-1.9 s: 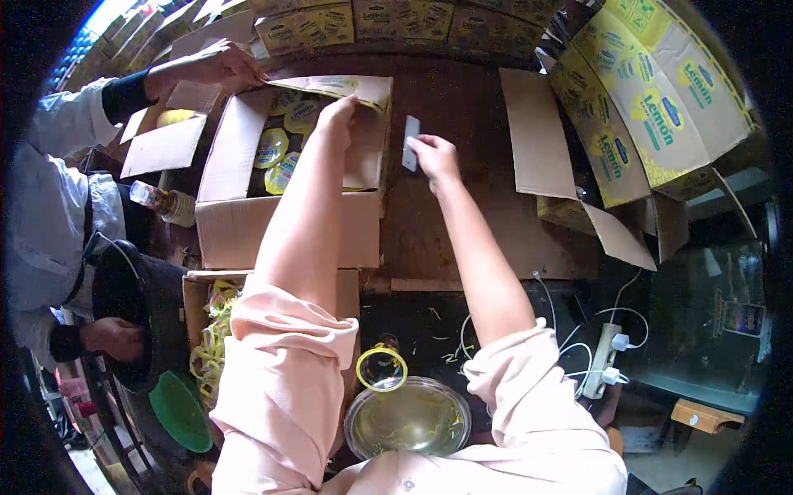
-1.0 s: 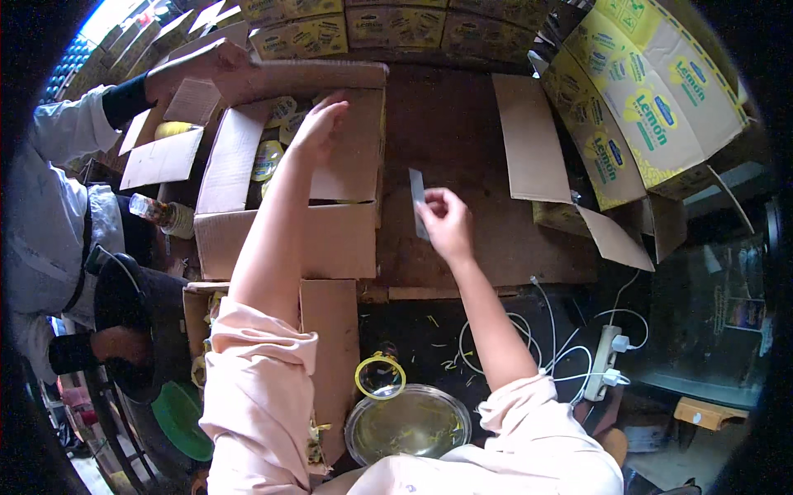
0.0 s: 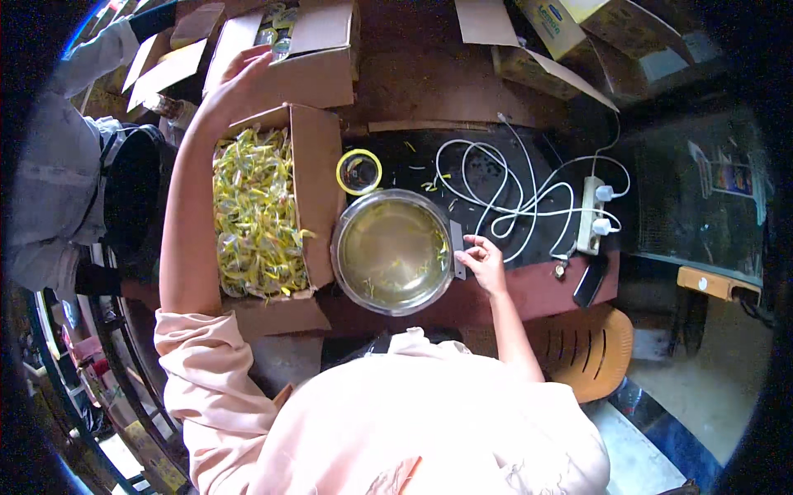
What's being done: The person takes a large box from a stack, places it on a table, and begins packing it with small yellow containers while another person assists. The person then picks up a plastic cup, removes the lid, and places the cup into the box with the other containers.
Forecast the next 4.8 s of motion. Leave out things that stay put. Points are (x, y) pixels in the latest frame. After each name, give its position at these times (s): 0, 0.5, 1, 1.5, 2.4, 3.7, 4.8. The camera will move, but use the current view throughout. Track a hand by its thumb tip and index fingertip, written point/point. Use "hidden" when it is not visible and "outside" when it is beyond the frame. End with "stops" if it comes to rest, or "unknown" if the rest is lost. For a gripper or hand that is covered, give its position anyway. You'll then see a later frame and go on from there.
flat metal cutter blade: (457, 250) (451, 273) stops
cardboard box of lemon drink cups: (287, 47) (287, 47) (287, 47) (266, 44) (300, 37) (281, 40) (281, 40)
plastic cup with yellow lemon lid: hidden hidden hidden hidden (367, 50) (435, 78) (421, 72)
plastic cup with yellow lemon lid: hidden hidden hidden hidden (320, 41) (318, 31) (337, 303)
left hand: (269, 60)/(272, 51) (274, 101)/(280, 91) (294, 97)/(292, 88) (304, 98)/(290, 82) (313, 83)/(303, 56) (326, 24)/(311, 12) (331, 324)/(319, 266)
right hand: (456, 254)/(464, 240) (447, 268)/(462, 248) (473, 198)/(483, 191) (304, 58)/(318, 34) (401, 62)/(396, 62) (421, 93)/(450, 75) (322, 326)/(352, 259)

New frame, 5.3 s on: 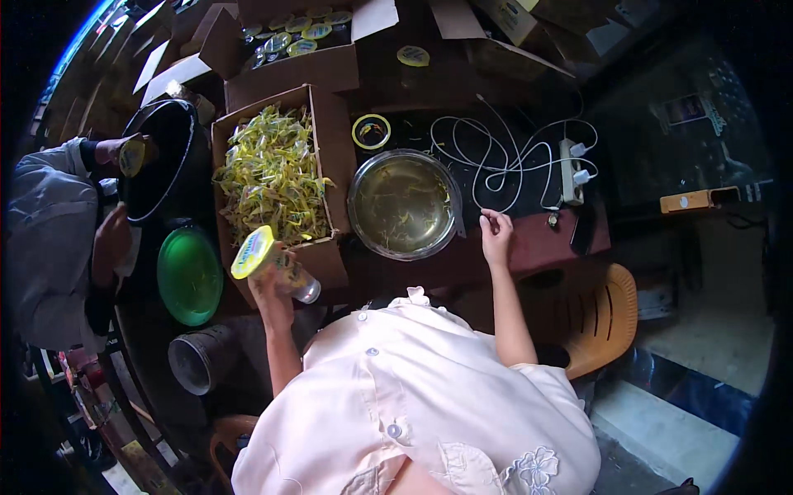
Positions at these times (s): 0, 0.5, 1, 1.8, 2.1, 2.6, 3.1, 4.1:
flat metal cutter blade: (460, 220) (469, 211) (335, 167) (204, 250) (169, 279) (157, 290) (168, 272) (186, 257)
plastic cup with yellow lemon lid: (270, 262) (267, 244) (237, 233) (230, 231) (193, 263) (181, 282) (194, 259) (212, 240)
left hand: (276, 266)/(269, 243) (293, 256)/(271, 225) (281, 231)/(219, 203) (265, 229)/(211, 217) (226, 251)/(176, 254) (210, 266)/(169, 275) (228, 249)/(179, 249) (246, 237)/(193, 230)
right hand: (481, 216)/(485, 211) (468, 225)/(474, 216) (369, 183)/(370, 169) (255, 243)/(236, 229) (213, 267)/(190, 262) (197, 275)/(173, 274) (210, 265)/(189, 259) (228, 254)/(211, 246)

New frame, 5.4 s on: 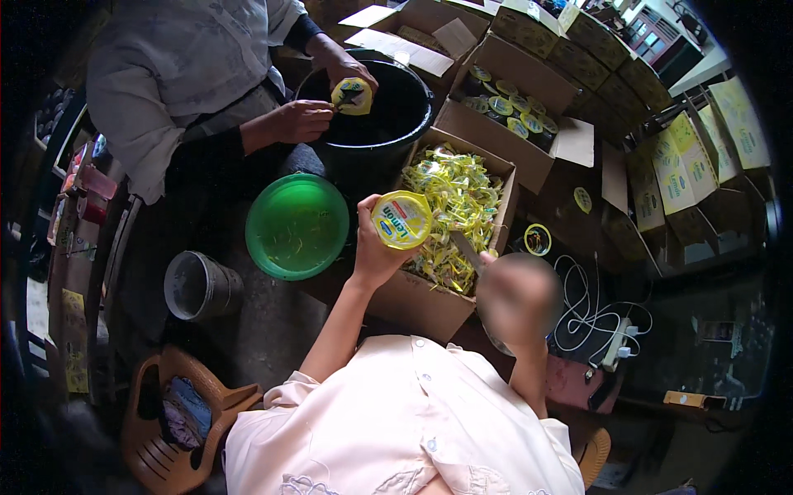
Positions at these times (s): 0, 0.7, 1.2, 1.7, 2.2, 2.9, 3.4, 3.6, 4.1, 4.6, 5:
flat metal cutter blade: (468, 254) (476, 270) (367, 241) (377, 246) (389, 243) (405, 230) (460, 229) (468, 251) (517, 292) (517, 298) (526, 296)
plastic cup with yellow lemon lid: (400, 222) (335, 223) (339, 242) (350, 245) (364, 242) (381, 223) (365, 151) (376, 125) (347, 118) (344, 120) (355, 104)
left hand: (423, 240)/(383, 198) (367, 236)/(320, 204) (348, 274)/(342, 213) (356, 283)/(357, 215) (366, 281)/(374, 212) (380, 258)/(392, 199) (383, 161)/(367, 127) (389, 135)/(367, 114) (353, 134)/(359, 123) (347, 133)/(354, 101) (363, 103)/(366, 96)
right hand: (487, 283)/(485, 258) (481, 295)/(493, 272) (403, 253)/(372, 244) (404, 259)/(371, 248) (413, 257)/(382, 244) (440, 249)/(416, 238) (476, 249)/(473, 229) (478, 268)/(479, 251) (522, 310)/(528, 298) (521, 314)/(527, 303) (527, 315)/(535, 303)

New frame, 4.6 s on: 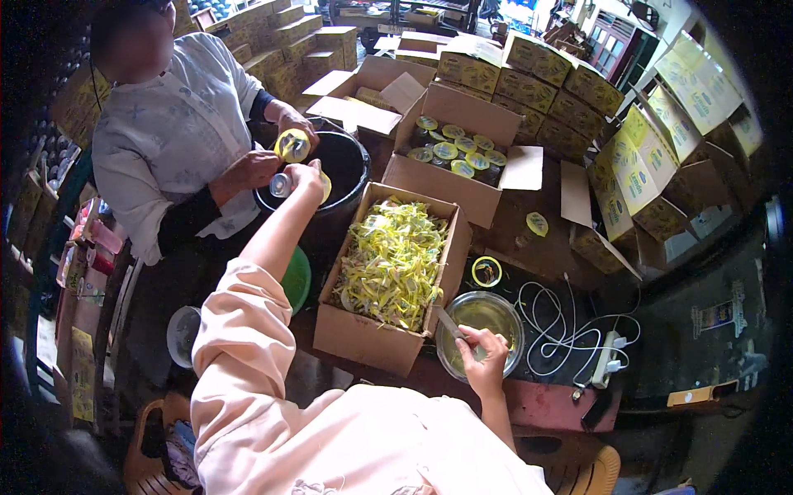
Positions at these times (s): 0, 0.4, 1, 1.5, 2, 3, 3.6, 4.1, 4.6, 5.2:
flat metal cutter blade: (452, 327) (464, 325) (473, 331) (473, 334) (476, 336) (485, 336) (484, 336) (476, 334) stops
plastic cup with yellow lemon lid: (301, 187) (308, 173) (314, 150) (302, 144) (317, 158) (315, 187) (311, 190) (311, 185) stops
left hand: (304, 199)/(309, 169) (314, 171)/(317, 164) (314, 148)/(318, 149) (310, 144)/(312, 140) (317, 170)/(306, 153) (316, 200)/(311, 198) (307, 207)/(297, 196) (312, 198)/(301, 181) (318, 213)/(307, 205) (314, 202)/(302, 191)
right hand: (460, 342)/(463, 330) (469, 342)/(474, 330) (474, 348)/(482, 339) (475, 351)/(482, 342) (480, 354)/(486, 346) (487, 355)/(497, 342) (487, 353)/(497, 340) (481, 351)/(488, 338) stops

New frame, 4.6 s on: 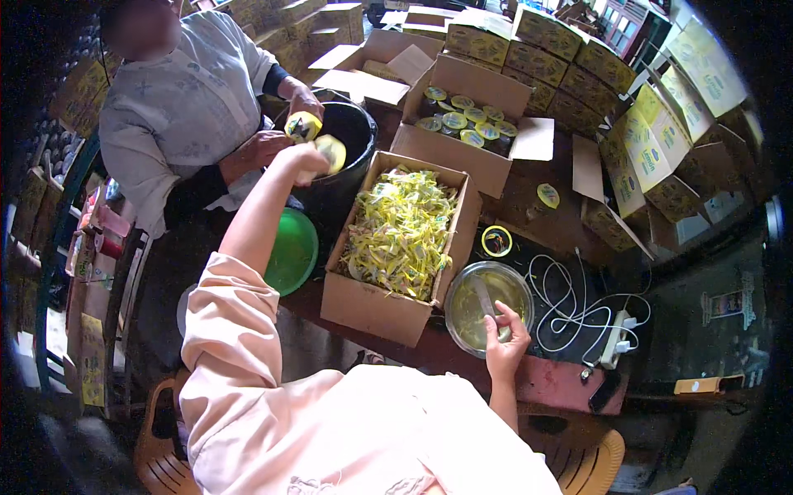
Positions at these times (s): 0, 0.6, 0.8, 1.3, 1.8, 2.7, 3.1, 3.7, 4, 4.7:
flat metal cutter blade: (486, 301) (488, 300) (487, 299) (492, 295) (498, 290) (421, 253) (441, 250) (457, 250) (467, 247) (483, 248)
plastic cup with yellow lemon lid: (323, 155) (319, 152) (317, 156) (311, 152) (352, 131) (394, 246) (416, 254) (435, 251) (441, 249) (447, 267)
left hand: (325, 183)/(315, 176) (322, 172)/(309, 162) (320, 163)/(308, 143) (318, 166)/(309, 152) (352, 158)/(337, 122) (403, 271)/(384, 231) (416, 281)/(400, 230) (439, 287)/(431, 231) (447, 285)/(437, 231) (444, 300)/(448, 238)

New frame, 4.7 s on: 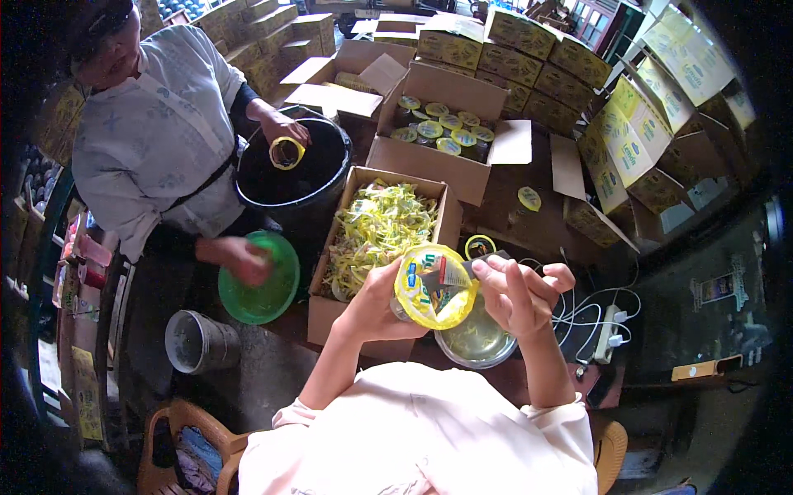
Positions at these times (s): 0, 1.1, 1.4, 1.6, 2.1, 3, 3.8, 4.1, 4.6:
plastic cup with yellow lemon lid: (431, 287) (425, 263) (428, 270) (431, 277) (433, 290) (428, 279) (431, 318) (435, 291) (424, 286)
left hand: (431, 320)/(430, 258) (438, 291)/(417, 235) (441, 297)/(426, 243) (442, 306)/(432, 249) (441, 319)/(441, 259) (422, 314)/(409, 230) (415, 363)/(454, 290) (428, 336)/(453, 264) (436, 318)/(441, 266)
right hand: (484, 270)/(497, 259) (475, 262)/(471, 248) (479, 265)/(477, 250) (480, 270)/(477, 255) (482, 275)/(480, 263) (482, 274)/(474, 269) (473, 289)/(467, 290) (484, 276)/(477, 274) (481, 273)/(472, 272)

